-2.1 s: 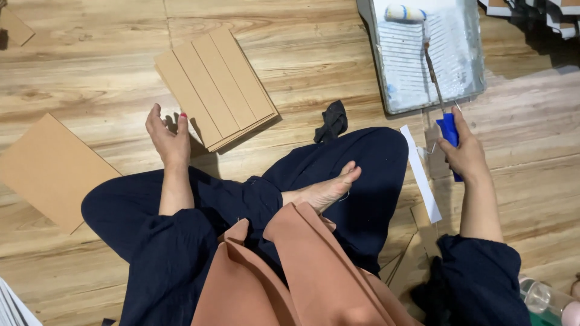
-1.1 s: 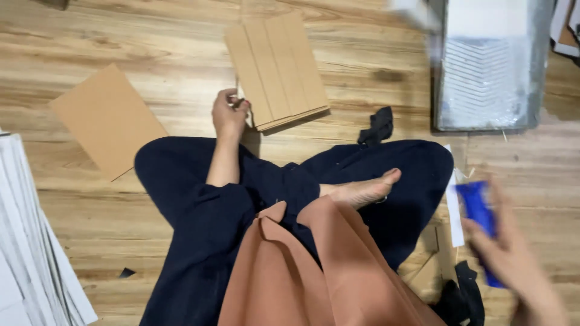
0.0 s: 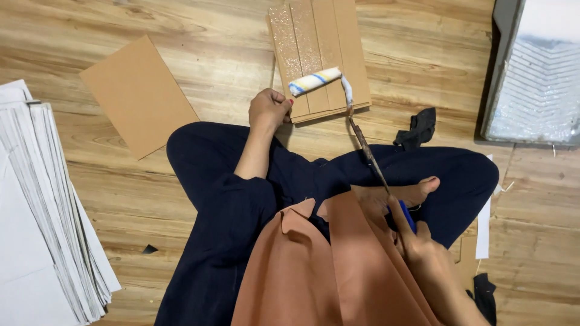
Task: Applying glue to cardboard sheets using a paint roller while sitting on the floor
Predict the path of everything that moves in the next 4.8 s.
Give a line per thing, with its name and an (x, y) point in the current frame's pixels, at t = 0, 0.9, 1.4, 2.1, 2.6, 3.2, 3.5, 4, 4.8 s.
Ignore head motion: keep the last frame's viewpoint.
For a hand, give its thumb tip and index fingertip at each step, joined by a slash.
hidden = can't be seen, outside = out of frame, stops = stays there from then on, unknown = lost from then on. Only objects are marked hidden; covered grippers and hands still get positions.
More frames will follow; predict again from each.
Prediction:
paint roller with blue handle: (362, 145) (345, 106) (344, 77) (384, 122) (382, 124) (372, 72) (378, 94) (377, 81) (399, 171)
left hand: (288, 103)/(283, 103) (288, 103)/(280, 103) (317, 114)/(325, 101) (314, 118)/(317, 98) (310, 118)/(322, 96) (314, 116)/(322, 101) (314, 118)/(322, 101) (313, 118)/(322, 102) (305, 123)/(302, 102)
right hand: (398, 236)/(394, 200) (384, 189)/(360, 167) (367, 162)/(363, 123) (414, 215)/(415, 174) (416, 219)/(416, 184) (389, 157)/(389, 119) (399, 178)/(399, 143) (397, 171)/(404, 133) (435, 271)/(441, 228)

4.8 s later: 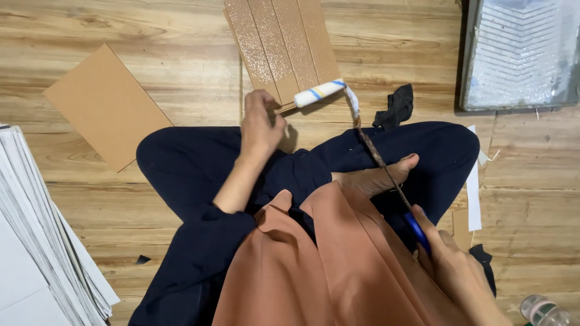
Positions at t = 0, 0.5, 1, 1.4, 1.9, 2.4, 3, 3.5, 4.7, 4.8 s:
paint roller with blue handle: (376, 156) (373, 146) (346, 152) (339, 149) (344, 151) (312, 108) (301, 83) (285, 55) (373, 164) (381, 166)
left hand: (275, 118)/(269, 98) (238, 91)/(229, 80) (218, 93)/(219, 84) (212, 93)/(217, 86) (210, 90)/(215, 83) (210, 90)/(213, 87) (218, 88)/(221, 85) (256, 102)/(248, 86) (255, 107)/(249, 91) (254, 107)/(249, 90)
right hand: (420, 253)/(422, 209) (423, 255)/(423, 206) (413, 248)/(393, 203) (389, 236)/(386, 194) (401, 245)/(391, 203) (364, 186)/(353, 153) (358, 159)/(339, 129) (319, 145)/(323, 96) (423, 261)/(428, 217) (444, 265)/(446, 216)

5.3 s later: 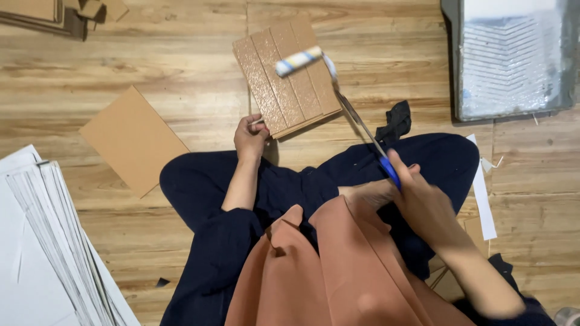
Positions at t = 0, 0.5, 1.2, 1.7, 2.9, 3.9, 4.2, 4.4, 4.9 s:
paint roller with blue handle: (351, 112) (368, 147) (365, 125) (342, 74) (496, 110) stops
cardboard sheet with four strips: (286, 76) (287, 73) (292, 75) (292, 76) (277, 81) (276, 81) (274, 83) (255, 76) (155, 49)
left hand: (265, 132)/(259, 118) (266, 131)/(259, 117) (267, 131)/(261, 117) (267, 134)/(262, 117) (260, 133)/(256, 119) (255, 129)/(253, 121) (256, 132)/(257, 125) (245, 127)/(246, 121) (174, 102)/(173, 95)
right hand: (394, 187)/(394, 152) (417, 231)/(412, 195) (408, 208)/(405, 173) (373, 141)/(378, 105) (345, 115)/(335, 105) (346, 115)/(339, 108) (348, 115)/(340, 109) (347, 115)/(342, 107) (355, 112)/(351, 104)

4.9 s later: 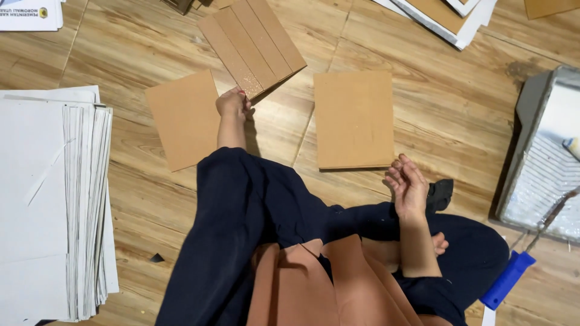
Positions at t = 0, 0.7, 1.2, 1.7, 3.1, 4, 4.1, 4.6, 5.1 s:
paint roller with blue handle: (546, 220) (546, 220) (546, 220) (546, 220) (579, 197) (508, 201) (462, 187) (385, 138) (397, 180)
cardboard sheet with four strips: (252, 47) (247, 44) (218, 0) (173, 14) (229, 5) hidden hidden hidden hidden
left hand: (239, 96)/(240, 89) (236, 93)/(234, 86) (203, 49)/(194, 38) (170, 45)/(167, 34) (346, 159)/(329, 121) (334, 160)/(326, 125) (331, 158)/(326, 127) (335, 158)/(326, 142) (334, 157)/(326, 148)
right hand: (407, 166)/(404, 157) (407, 169)/(404, 160) (409, 169)/(404, 161) (412, 170)/(409, 163) (556, 277)/outside (524, 324)/(542, 284) (489, 309)/(500, 269) (409, 223)/(412, 191) (431, 277)/(429, 245)

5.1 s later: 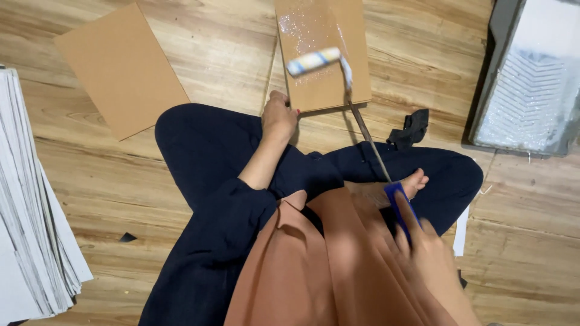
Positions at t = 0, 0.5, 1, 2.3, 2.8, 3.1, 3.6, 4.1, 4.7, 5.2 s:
paint roller with blue handle: (364, 131) (359, 83) (383, 82) (406, 165) (414, 172) (397, 143) (378, 155) (378, 163) (403, 178) (372, 129)
left hand: (296, 110)/(286, 101) (296, 111)/(285, 100) (292, 112)/(281, 94) (289, 112)/(283, 100) (279, 111)/(282, 98) (278, 113)/(276, 92) (244, 88)/(239, 79) (236, 83)/(244, 81) (239, 82)/(247, 79) (278, 94)/(282, 82)
right hand: (400, 229)/(399, 197) (384, 183)/(393, 146) (407, 180)/(414, 140) (451, 274)/(451, 228) (467, 285)/(467, 236) (444, 253)/(447, 207) (436, 258)/(431, 218) (442, 267)/(435, 223) (466, 299)/(468, 255) (419, 228)/(416, 185)

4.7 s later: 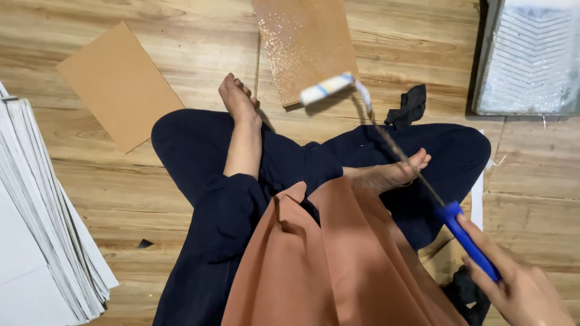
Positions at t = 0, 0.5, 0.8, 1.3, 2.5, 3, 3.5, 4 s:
paint roller with blue handle: (399, 154) (360, 107) (332, 45) (329, 56) (362, 97) (374, 96) (361, 64) (430, 66)
plain brown cardboard sheet: (304, 45) (302, 43) (304, 37) (305, 38) (302, 40) (302, 41) (305, 46) outside
left hand: (227, 78)/(235, 74) (266, 86)/(269, 73) (268, 86)/(268, 74) (271, 86)/(271, 74) (271, 89)/(269, 76) (276, 93)/(269, 72) (276, 86)/(271, 72) outside
right hand: (471, 268)/(470, 224) (416, 201)/(408, 158) (382, 131)/(372, 101) (367, 153)/(372, 115) (359, 108)/(376, 76) (392, 117)/(372, 87) (360, 74)/(352, 43) (422, 109)/(434, 76)

